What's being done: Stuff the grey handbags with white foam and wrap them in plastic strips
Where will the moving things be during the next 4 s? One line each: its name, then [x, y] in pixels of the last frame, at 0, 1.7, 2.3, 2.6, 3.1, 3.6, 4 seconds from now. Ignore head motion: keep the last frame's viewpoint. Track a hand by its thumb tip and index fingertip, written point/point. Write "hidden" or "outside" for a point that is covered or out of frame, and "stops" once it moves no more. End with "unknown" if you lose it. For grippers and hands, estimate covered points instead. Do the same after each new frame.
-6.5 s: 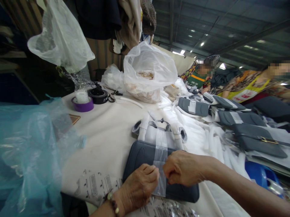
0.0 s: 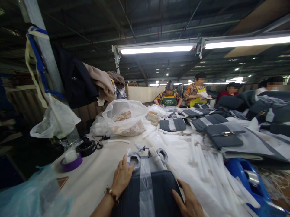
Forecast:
grey handbag with wrapped straps: [147, 190] [147, 181] [144, 179] [144, 179] [144, 181] stops
translucent plastic wrapping strip: [146, 187] [150, 186] [142, 172] stops
right hand: [175, 190]/[174, 181] [161, 159]/[155, 157] [160, 160]/[157, 155] [156, 150]/[158, 151] [153, 146]/[157, 153] [152, 147]/[156, 154] [151, 148]/[153, 150]

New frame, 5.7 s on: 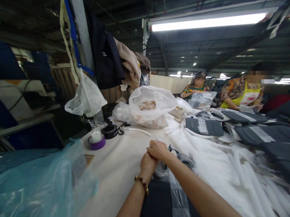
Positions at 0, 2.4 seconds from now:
translucent plastic wrapping strip: [178, 194] [170, 186]
right hand: [148, 148]/[151, 148] [180, 152]/[181, 150]

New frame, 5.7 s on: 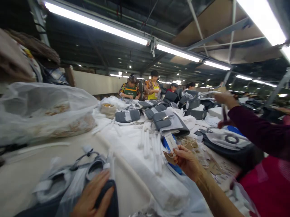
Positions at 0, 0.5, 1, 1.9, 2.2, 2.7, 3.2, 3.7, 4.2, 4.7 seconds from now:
grey handbag with wrapped straps: [72, 199] outside outside outside outside outside outside [69, 213] [80, 201] [78, 202]
translucent plastic wrapping strip: [72, 196] [70, 208] stops
paper hang tag with string: [170, 149] [134, 200] outside outside outside outside outside [117, 177] hidden hidden
left hand: [116, 192]/[117, 174] [124, 200]/[128, 205] [113, 201]/[112, 212] [110, 203]/[107, 208] [105, 199]/[102, 205] [96, 197]/[99, 196] [115, 214]/[115, 206] unknown
right hand: [174, 150]/[176, 152] [139, 193]/[139, 189] outside/[141, 216] outside outside outside unknown

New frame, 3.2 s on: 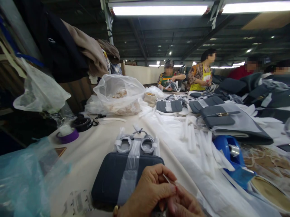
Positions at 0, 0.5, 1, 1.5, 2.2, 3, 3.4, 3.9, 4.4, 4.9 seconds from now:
grey handbag with wrapped straps: [127, 173] [132, 166] [135, 162] [134, 162] stops
paper hang tag with string: [167, 202] [174, 161] hidden hidden [153, 134] [151, 134] [149, 138] [146, 137] [145, 137] [149, 128]

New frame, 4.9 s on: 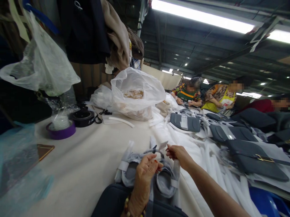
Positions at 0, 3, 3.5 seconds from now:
paper hang tag with string: [163, 146] [159, 155] [159, 155]
white foam strip: hidden [218, 168] [233, 147]
right hand: [166, 145]/[165, 152] [209, 148]/[212, 145] [237, 137]/[234, 136]

